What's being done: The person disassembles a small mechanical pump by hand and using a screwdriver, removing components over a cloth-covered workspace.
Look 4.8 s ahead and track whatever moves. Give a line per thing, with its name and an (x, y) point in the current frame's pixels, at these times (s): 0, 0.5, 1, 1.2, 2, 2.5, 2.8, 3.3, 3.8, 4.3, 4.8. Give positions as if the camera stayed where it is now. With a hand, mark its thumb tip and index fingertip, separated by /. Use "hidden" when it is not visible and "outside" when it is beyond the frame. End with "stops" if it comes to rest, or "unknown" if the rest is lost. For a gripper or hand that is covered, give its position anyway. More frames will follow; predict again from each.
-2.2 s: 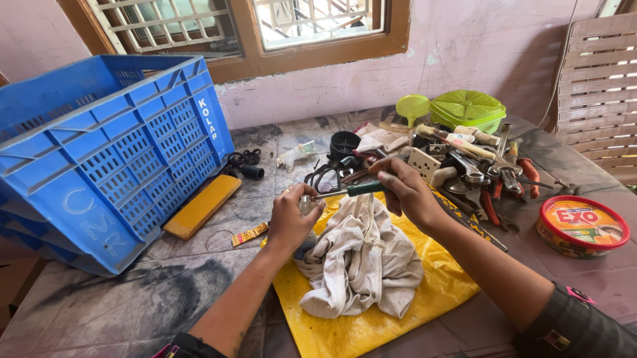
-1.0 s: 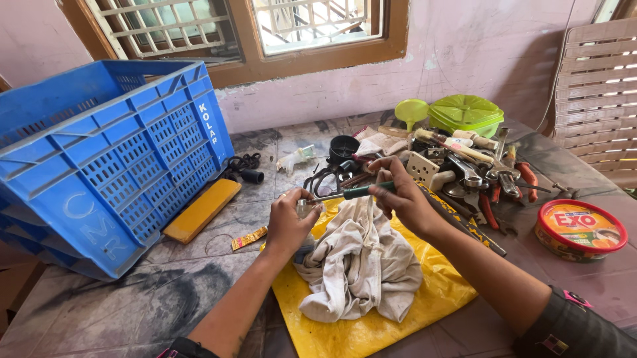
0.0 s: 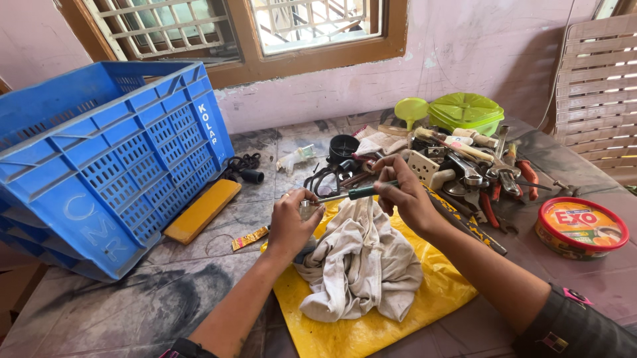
right hand: (375, 182)/(374, 173) (376, 186)/(377, 174) (371, 185)/(375, 167) (372, 183)/(375, 172) (372, 187)/(367, 187) (385, 180)/(375, 185) (385, 180)/(375, 184) (378, 189)/(367, 188) (376, 188)/(378, 172) (371, 189)/(374, 173) (370, 203)/(368, 181)

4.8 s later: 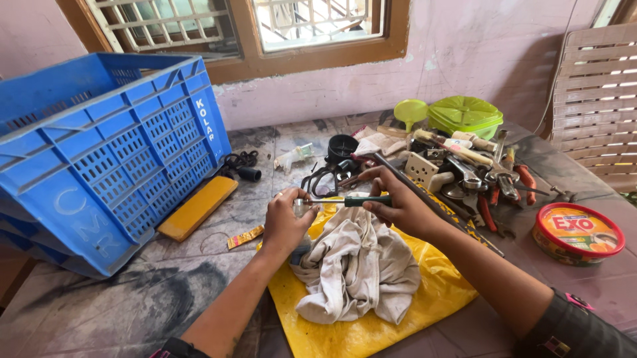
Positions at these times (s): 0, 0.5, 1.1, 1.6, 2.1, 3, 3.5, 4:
green-handled screwdriver: (351, 201) (351, 214) (356, 207) (352, 205) (352, 208) (350, 207) (354, 207) (355, 207)
right hand: (366, 203)/(364, 180) (349, 221)/(348, 212) (359, 216)/(364, 206) (362, 206)/(364, 188) (358, 207)/(363, 203) (355, 207)/(359, 202) (361, 216)/(362, 202) (360, 204)/(363, 195)

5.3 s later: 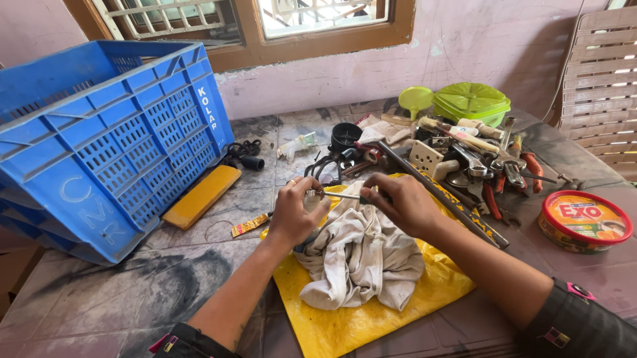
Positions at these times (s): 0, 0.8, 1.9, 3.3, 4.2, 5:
left hand: (329, 202)/(317, 194) (317, 187)/(315, 187) (311, 187)/(312, 188) (297, 175)/(312, 180) (294, 184)/(316, 182) (303, 189)/(321, 192)

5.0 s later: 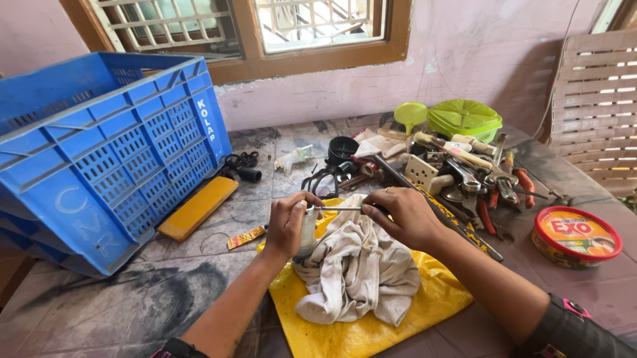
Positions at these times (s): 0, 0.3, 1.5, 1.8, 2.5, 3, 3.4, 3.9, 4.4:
left hand: (303, 203)/(321, 205) (303, 202)/(320, 206) (308, 200)/(321, 206) (310, 203)/(322, 207) (324, 211)/(322, 210) (326, 207)/(322, 205) (316, 202)/(323, 207) (321, 200)/(324, 210) (314, 196)/(322, 207)

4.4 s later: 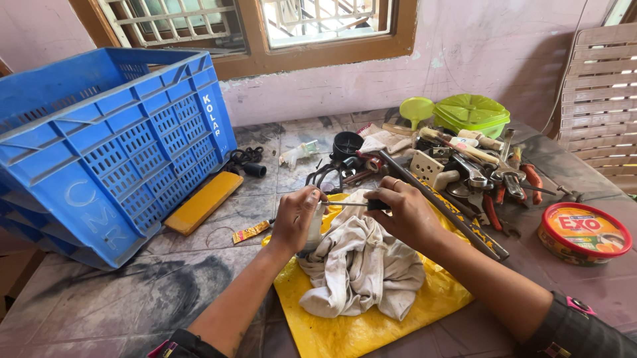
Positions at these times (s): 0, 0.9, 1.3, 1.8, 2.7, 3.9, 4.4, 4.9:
green-handled screwdriver: (367, 205) (365, 208) (366, 202) (365, 203) (367, 200) (357, 207) (373, 199) (418, 205)
small whitish pump with metal tip and blue base: (315, 227) (312, 227) (312, 227) (312, 228) (329, 221) (336, 221) (331, 213) (342, 218)
left hand: (316, 192)/(325, 203) (318, 194)/(323, 201) (314, 192)/(322, 203) (315, 192)/(323, 203) (344, 220)/(341, 213) (347, 231)/(338, 203) (346, 221)/(331, 197) (332, 200)/(329, 177)
right hand: (366, 214)/(367, 196) (368, 219)/(370, 204) (371, 208)/(367, 192) (369, 213)/(373, 201) (360, 208)/(368, 216) (354, 224)/(355, 225) (374, 211)/(375, 199) (426, 217)/(427, 203)

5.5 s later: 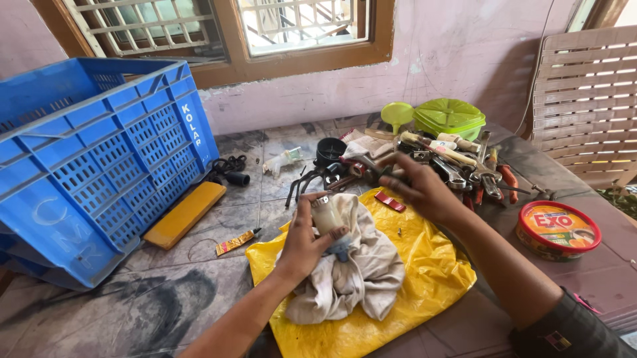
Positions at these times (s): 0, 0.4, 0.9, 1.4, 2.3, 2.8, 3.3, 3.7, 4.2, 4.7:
green-handled screwdriver: (381, 175) (374, 201) (374, 202) (374, 202) (382, 197) (378, 201) (371, 200) (370, 197) (380, 205) (381, 203)
small whitish pump with metal tip and blue base: (328, 219) (324, 222) (328, 225) (329, 227) (333, 232) (331, 233) (328, 232) (328, 232) (335, 234) (334, 229)
left hand: (347, 232)/(324, 196) (344, 228)/(314, 198) (349, 237)/(325, 197) (350, 238)/(325, 196) (343, 238)/(334, 201) (344, 238)/(335, 200) (339, 233)/(326, 198) (339, 233)/(328, 199) (339, 245)/(335, 202) (344, 236)/(334, 186)
right hand: (382, 180)/(382, 167) (377, 215)/(368, 198) (377, 215)/(366, 198) (378, 216)/(367, 199) (390, 202)/(391, 192) (386, 202)/(378, 199) (378, 208)/(372, 198) (374, 203)/(375, 198) (380, 215)/(377, 205) (379, 215)/(376, 203)

